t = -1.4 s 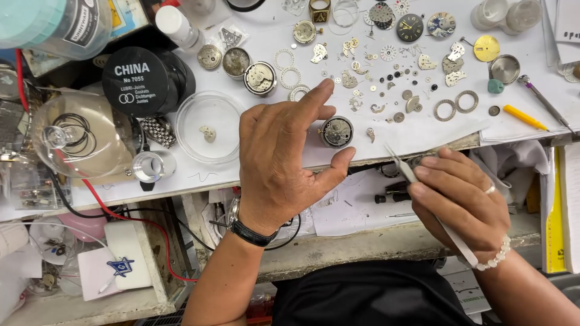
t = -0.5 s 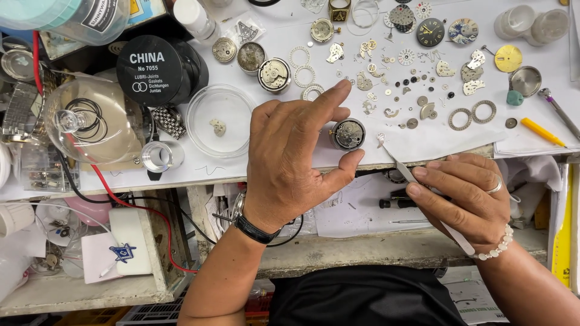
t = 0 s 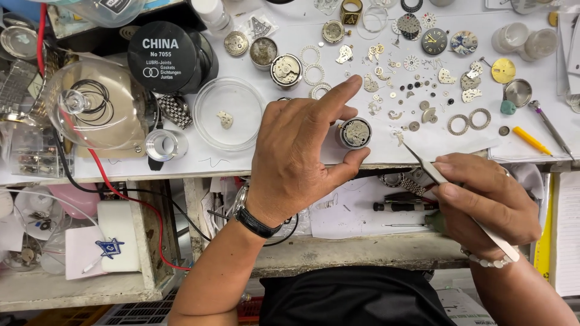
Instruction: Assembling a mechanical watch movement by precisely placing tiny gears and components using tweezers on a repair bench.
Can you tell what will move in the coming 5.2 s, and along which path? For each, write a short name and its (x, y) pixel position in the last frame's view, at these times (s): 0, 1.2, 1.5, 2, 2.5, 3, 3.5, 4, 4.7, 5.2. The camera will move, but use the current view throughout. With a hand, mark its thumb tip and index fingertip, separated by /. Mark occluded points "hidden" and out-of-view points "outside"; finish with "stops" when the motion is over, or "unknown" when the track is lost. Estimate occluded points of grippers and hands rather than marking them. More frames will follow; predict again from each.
steel tweezers: (460, 202) (422, 199) (418, 198) stops
tiny metal watch bridge: (399, 138) (370, 136) hidden hidden hidden hidden hidden hidden hidden hidden
left hand: (361, 143)/(352, 89) (384, 143)/(355, 87) (384, 151)/(354, 85) (382, 153)/(353, 84) (383, 151)/(352, 85) (382, 154)/(351, 87) (383, 154)/(351, 87) (382, 156)/(351, 86) (383, 153)/(349, 86) (379, 148)/(352, 94)
right hand: (443, 188)/(444, 190) (410, 188)/(410, 185) (412, 194)/(408, 187) (409, 196)/(403, 190) (405, 192)/(404, 189) (404, 191)/(403, 191) (401, 188)/(402, 190) stops

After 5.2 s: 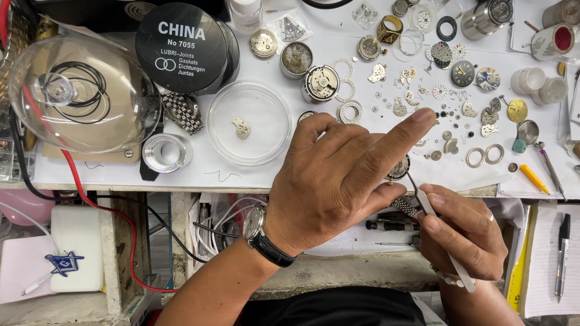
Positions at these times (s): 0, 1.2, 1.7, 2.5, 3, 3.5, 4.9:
left hand: (405, 174)/(416, 122) (406, 171)/(414, 121) (404, 169)/(415, 119) (374, 151)/(414, 114) (386, 159)/(409, 109) (394, 168)/(411, 111) (405, 170)/(410, 112)
right hand: (425, 213)/(430, 220) (422, 211)/(428, 220) (421, 212)/(428, 220) (426, 217)/(431, 219) (438, 218)/(434, 217) (428, 219)/(433, 218) (429, 226)/(437, 223)

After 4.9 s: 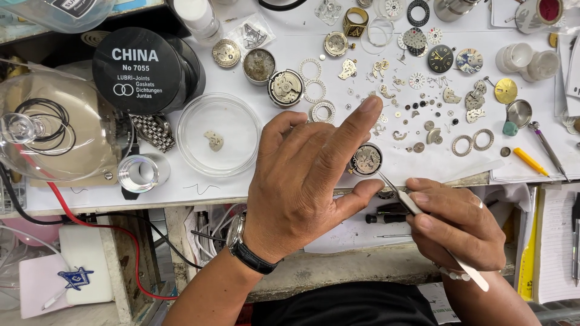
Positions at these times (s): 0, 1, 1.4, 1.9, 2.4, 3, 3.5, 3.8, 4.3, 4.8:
steel tweezers: (432, 231) (440, 226) (460, 222) (442, 219) (442, 223) (448, 228) (446, 227) (449, 229) (461, 230) (465, 228)
watch movement in round holder: (366, 159) (373, 160) (372, 168) (376, 168) (380, 169) (382, 169) (382, 167) (386, 168) (386, 169) (392, 164)
left hand: (382, 167)/(368, 112) (384, 165)/(373, 113) (388, 173)/(374, 111) (392, 180)/(374, 116) (393, 179)/(377, 114) (388, 178)/(381, 118) (387, 178)/(379, 115) (391, 184)/(378, 114) (392, 180)/(382, 112) (398, 192)/(377, 105)
right hand: (414, 221)/(420, 218) (419, 209)/(423, 205) (434, 210)/(443, 198) (422, 209)/(430, 206) (422, 209)/(425, 208) (423, 209)/(426, 209) (420, 210)/(423, 207) (425, 212)/(429, 208) (437, 218)/(437, 208) (446, 224)/(444, 203)

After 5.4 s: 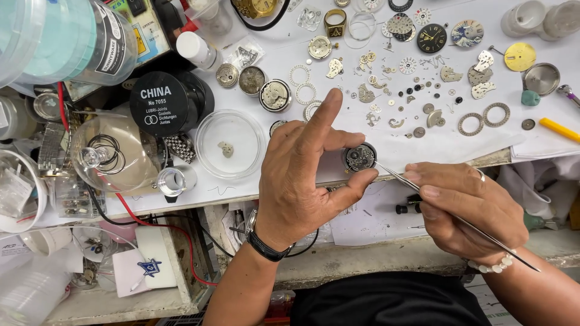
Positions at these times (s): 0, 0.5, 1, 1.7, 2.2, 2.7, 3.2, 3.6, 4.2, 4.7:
steel tweezers: (459, 217) (445, 215) (443, 215) (444, 215) (495, 202) (475, 203) (464, 198) (467, 198) (447, 186) (492, 190)
left hand: (378, 167)/(332, 106) (380, 165)/(338, 103) (379, 164)/(342, 104) (381, 166)/(344, 105) (380, 167)/(350, 109) (393, 183)/(338, 108) (366, 163)/(341, 106) (381, 170)/(343, 105) (382, 166)/(335, 112) (372, 167)/(348, 107)
right hand: (428, 197)/(428, 190) (412, 194)/(412, 189) (413, 193)/(412, 190) (415, 190)/(414, 188) (467, 183)/(486, 171) (443, 180)/(454, 170) (442, 183)/(454, 174) (441, 178)/(452, 170) (418, 166)/(427, 153) (461, 169)/(473, 157)

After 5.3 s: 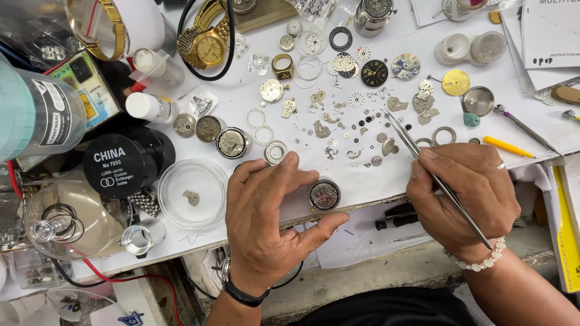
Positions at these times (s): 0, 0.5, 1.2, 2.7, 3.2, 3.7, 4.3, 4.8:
steel tweezers: (438, 179) (436, 177) (442, 207) (408, 245) (490, 196) (578, 144) (524, 167) (448, 200)
precision screwdriver with purple band: (530, 131) (530, 131) (530, 131) (530, 131) (530, 131) (530, 131) (473, 152) (355, 195)
left hand: (347, 210)/(292, 161) (348, 210)/(293, 161) (351, 217)/(290, 173) (335, 205)/(288, 170) (341, 216)/(315, 188) (340, 216)/(325, 197) (318, 218)/(314, 208) (315, 214)/(309, 207)
right hand: (424, 158)/(427, 159) (422, 154)/(425, 156) (441, 175)/(436, 186) (396, 225)/(401, 231) outside (556, 128)/(567, 115) (444, 167)/(449, 150) (355, 189)/(362, 184)

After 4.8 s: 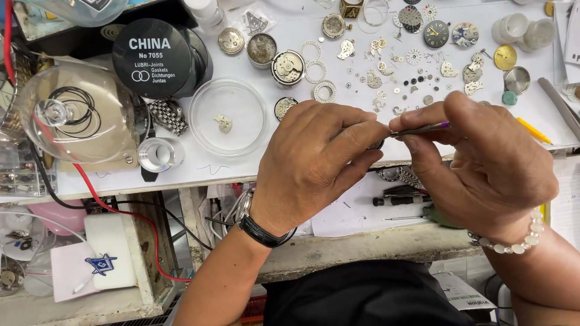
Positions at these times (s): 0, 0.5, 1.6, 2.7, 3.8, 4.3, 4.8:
precision screwdriver with purple band: (423, 129) (418, 131) stops
right hand: (412, 131)/(464, 98) (404, 129)/(444, 103) (393, 134)/(433, 120) (403, 138)/(435, 122) (419, 125)/(434, 105) (423, 121)/(441, 108) (423, 121)/(441, 110)

